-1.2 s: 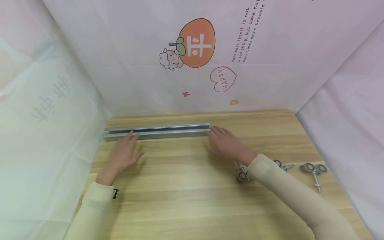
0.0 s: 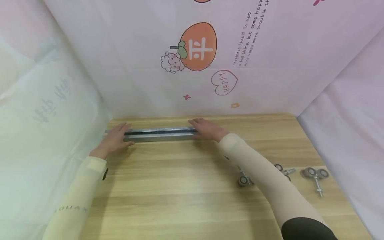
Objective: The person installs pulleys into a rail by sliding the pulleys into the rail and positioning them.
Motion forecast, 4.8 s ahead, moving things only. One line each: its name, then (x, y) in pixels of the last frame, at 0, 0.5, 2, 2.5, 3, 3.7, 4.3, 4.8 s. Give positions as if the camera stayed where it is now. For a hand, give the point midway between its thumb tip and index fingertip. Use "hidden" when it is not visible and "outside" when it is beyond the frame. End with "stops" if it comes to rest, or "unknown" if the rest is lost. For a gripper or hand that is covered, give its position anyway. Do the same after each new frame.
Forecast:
silver metal channel rail: (158, 135) (158, 135) (159, 135) (160, 135) (163, 141) (165, 155) (164, 164) (165, 168)
left hand: (136, 134) (136, 134) (136, 136) (136, 137) (140, 143) (139, 155) (139, 165) (139, 169)
right hand: (195, 129) (194, 129) (197, 132) (198, 132) (204, 137) (209, 153) (210, 161) (211, 167)

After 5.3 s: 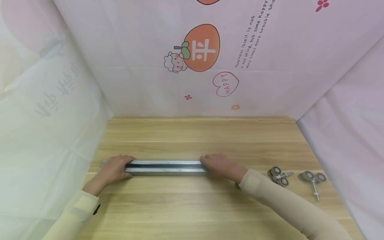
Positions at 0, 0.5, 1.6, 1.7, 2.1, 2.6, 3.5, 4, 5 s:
right hand: (209, 169) (211, 171) (237, 163) (239, 166) (241, 171) (240, 171) (239, 171) (240, 169) (246, 162)

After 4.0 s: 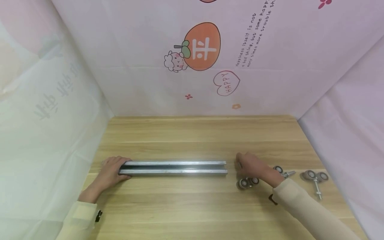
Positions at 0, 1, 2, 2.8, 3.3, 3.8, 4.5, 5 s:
four-wheel metal pulley with bolt: (247, 181) (249, 176) (251, 179) (250, 179) (249, 179) (249, 178) (243, 172) (237, 169)
right hand: (242, 168) (247, 162) (253, 173) (255, 180) (255, 180) (255, 180) (250, 173) (244, 170)

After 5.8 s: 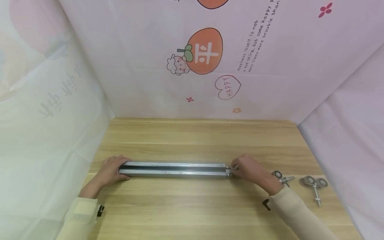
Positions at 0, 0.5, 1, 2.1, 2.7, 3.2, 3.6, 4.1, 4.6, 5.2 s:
four-wheel metal pulley with bolt: (231, 171) (229, 171) (223, 170) (219, 170) (214, 170) (210, 170) (205, 170) (201, 170) (195, 169) (189, 169)
right hand: (236, 172) (233, 171) (227, 171) (223, 171) (217, 171) (214, 171) (209, 171) (206, 171) (200, 171) (193, 170)

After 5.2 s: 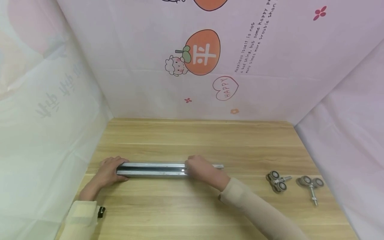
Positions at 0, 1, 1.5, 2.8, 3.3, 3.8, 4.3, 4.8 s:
four-wheel metal pulley with bolt: (187, 170) (176, 170) (173, 170) (168, 169) stops
left hand: (133, 171) (132, 171) (132, 171) (132, 171) (133, 172) (135, 168) (151, 161) (173, 163)
right hand: (191, 171) (179, 171) (176, 170) (170, 170) (169, 172) (188, 168) (206, 172) (208, 172)

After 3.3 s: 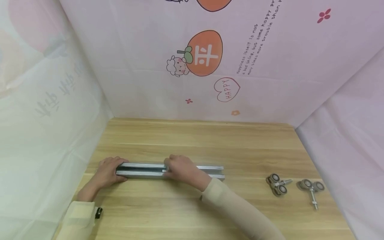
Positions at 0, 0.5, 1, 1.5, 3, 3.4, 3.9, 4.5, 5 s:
four-wheel metal pulley with bolt: (167, 170) (169, 169) (169, 169) (169, 169) (171, 170) (170, 170) (166, 170) (157, 170) (151, 169)
left hand: (132, 172) (135, 168) (151, 161) (173, 164) (173, 171) (171, 171) (167, 171) (159, 171) (154, 171)
right hand: (169, 173) (187, 169) (205, 173) stops

